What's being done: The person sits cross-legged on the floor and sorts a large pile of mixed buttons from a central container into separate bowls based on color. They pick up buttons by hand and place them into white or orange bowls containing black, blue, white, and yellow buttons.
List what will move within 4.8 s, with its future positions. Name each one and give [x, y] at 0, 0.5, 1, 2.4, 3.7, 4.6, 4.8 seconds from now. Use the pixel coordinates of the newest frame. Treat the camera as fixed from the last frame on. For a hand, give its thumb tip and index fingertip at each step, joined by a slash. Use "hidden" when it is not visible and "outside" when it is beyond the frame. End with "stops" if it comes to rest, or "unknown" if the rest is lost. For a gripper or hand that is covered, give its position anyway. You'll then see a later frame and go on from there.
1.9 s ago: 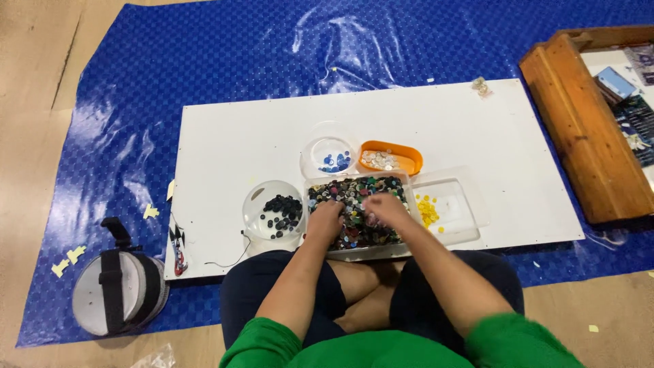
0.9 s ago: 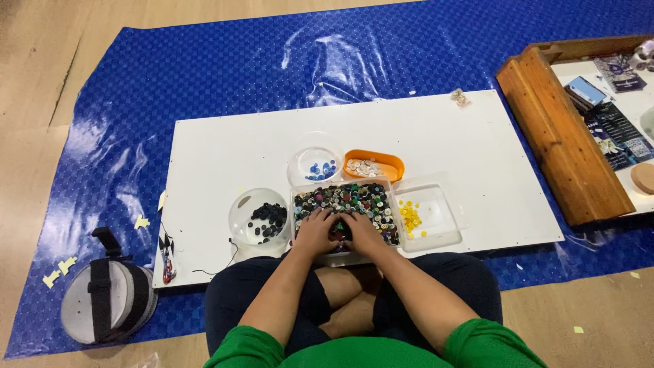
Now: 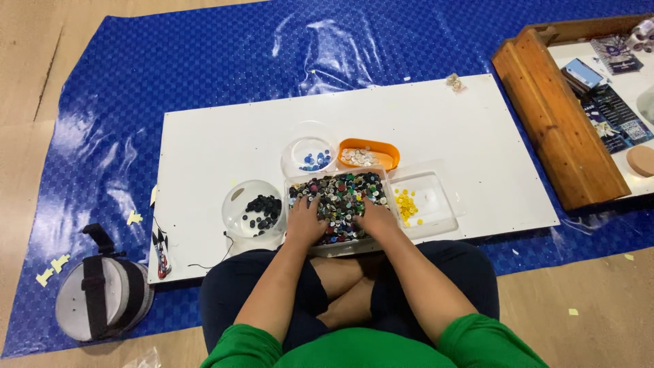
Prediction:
blue button: hidden hidden hidden hidden hidden [344, 192] [329, 178]
left hand: [322, 222]/[317, 199] [327, 230]/[327, 207] [325, 218]/[329, 208] [329, 227]/[326, 207] [324, 216]/[325, 214] [336, 227]/[328, 207] [335, 231]/[327, 209]
right hand: [356, 216]/[365, 200] [344, 224]/[337, 201] [347, 205]/[340, 196] [358, 208]/[361, 192] [355, 209]/[354, 210] [344, 192]/[347, 202] [329, 179]/[329, 183]

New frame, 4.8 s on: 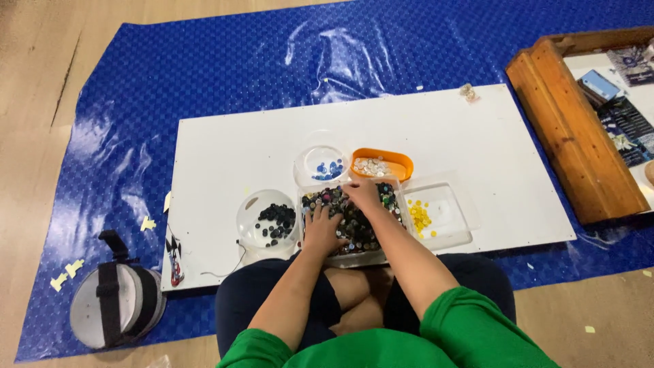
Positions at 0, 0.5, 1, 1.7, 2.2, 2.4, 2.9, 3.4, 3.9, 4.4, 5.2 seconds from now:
blue button: [342, 186] [339, 170] [338, 169] hidden hidden hidden hidden hidden hidden hidden hidden
left hand: [348, 241]/[340, 218] [343, 232]/[337, 221] [340, 230]/[338, 224] [343, 227]/[337, 219] [351, 228]/[343, 207] [355, 240]/[342, 203] [330, 227]/[332, 221] [330, 221]/[336, 213] [330, 220]/[333, 213] [339, 231]/[336, 215] [340, 231]/[338, 216]
right hand: [342, 188]/[342, 191] [338, 172]/[338, 174] [337, 170]/[340, 169] [373, 239]/[377, 218] [363, 241]/[357, 211] [362, 239]/[354, 211] [370, 215]/[363, 211] [374, 211]/[365, 206] [379, 213]/[372, 211] [385, 224]/[378, 211] [375, 222]/[372, 220]

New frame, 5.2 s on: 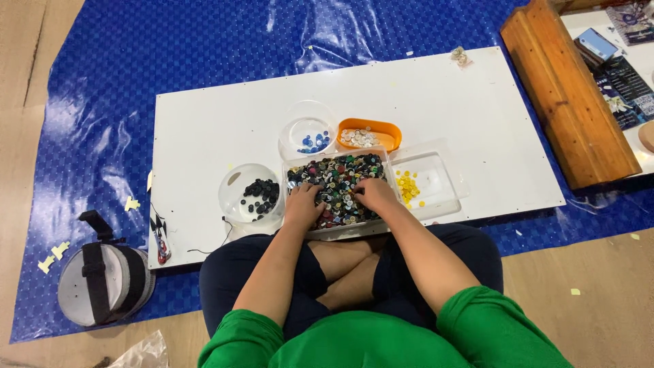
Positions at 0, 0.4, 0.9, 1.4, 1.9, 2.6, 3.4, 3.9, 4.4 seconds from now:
yellow button: hidden hidden hidden hidden [359, 193] [358, 186] [404, 174] [401, 175] hidden
right hand: [357, 193]/[355, 191] [354, 191]/[353, 192] [362, 193]/[361, 190] [353, 194]/[354, 195] [360, 192]/[357, 190] [354, 187]/[357, 185] [403, 176]/[404, 175] [403, 174]/[403, 174] [365, 179]/[365, 168]

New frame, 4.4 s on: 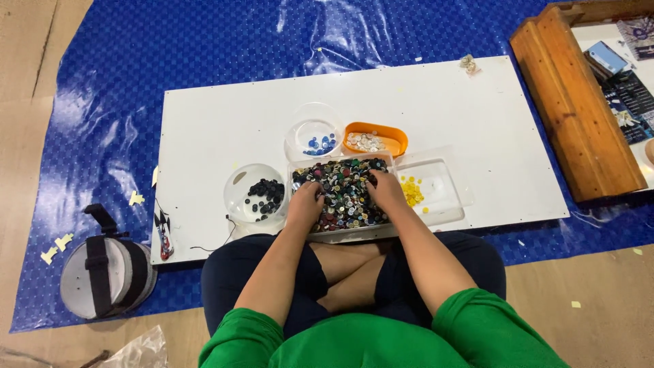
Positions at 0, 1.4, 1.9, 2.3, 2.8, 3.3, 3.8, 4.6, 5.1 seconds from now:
black button: hidden hidden hidden hidden hidden [323, 186] [300, 175] [277, 190] hidden
yellow button: hidden hidden hidden hidden hidden hidden [369, 183] [362, 195] [375, 186]
left hand: [322, 197]/[322, 193] [326, 200]/[325, 180] [320, 196]/[322, 184] [327, 190]/[328, 183] [328, 189]/[327, 188] [330, 189]/[327, 188] [302, 180]/[298, 177] [275, 191]/[271, 194] [285, 175]/[277, 175]
right hand: [371, 182]/[371, 171] [361, 202]/[361, 200] [368, 195]/[370, 194] [369, 195]/[371, 193] [368, 194]/[371, 194] [367, 194]/[369, 193] [370, 187]/[369, 186] [357, 199]/[358, 200] [377, 188]/[378, 190]

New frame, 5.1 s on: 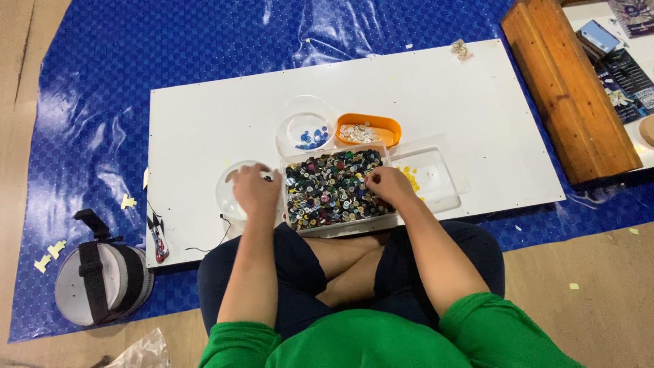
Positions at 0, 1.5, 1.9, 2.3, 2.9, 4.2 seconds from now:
left hand: [275, 174]/[268, 174] [356, 227]/[355, 222] [324, 204]/[319, 188] [322, 213]/[312, 188] [316, 201]/[320, 193] [317, 200]/[317, 192]
right hand: [369, 182]/[370, 184] [369, 175]/[366, 172] [328, 196]/[325, 173] [334, 207]/[329, 187] [341, 191]/[332, 190] [348, 193]/[342, 186]

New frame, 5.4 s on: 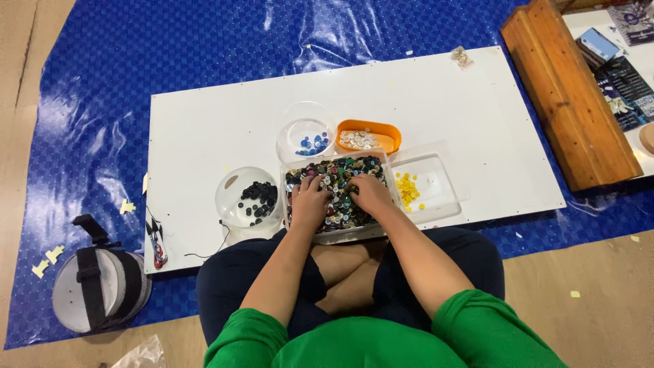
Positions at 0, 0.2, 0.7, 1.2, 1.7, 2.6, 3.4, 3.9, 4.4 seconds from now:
black button: hidden hidden [325, 187] [329, 189] [260, 206] hidden hidden hidden hidden
yellow button: hidden hidden hidden hidden hidden hidden [360, 180] [406, 179] hidden
left hand: [328, 200]/[328, 196] [330, 199]/[329, 197] [329, 200]/[327, 197] [330, 188]/[332, 190] [262, 209]/[258, 211] [284, 184]/[283, 187] [328, 222]/[323, 195] [319, 208]/[322, 207] [327, 206]/[314, 182]
right hand: [351, 192]/[349, 186] [351, 192]/[348, 186] [351, 192]/[349, 186] [351, 194]/[349, 188] [337, 198]/[329, 188] [329, 199]/[327, 199] [361, 184]/[360, 182] [407, 185]/[413, 187] [354, 183]/[363, 167]

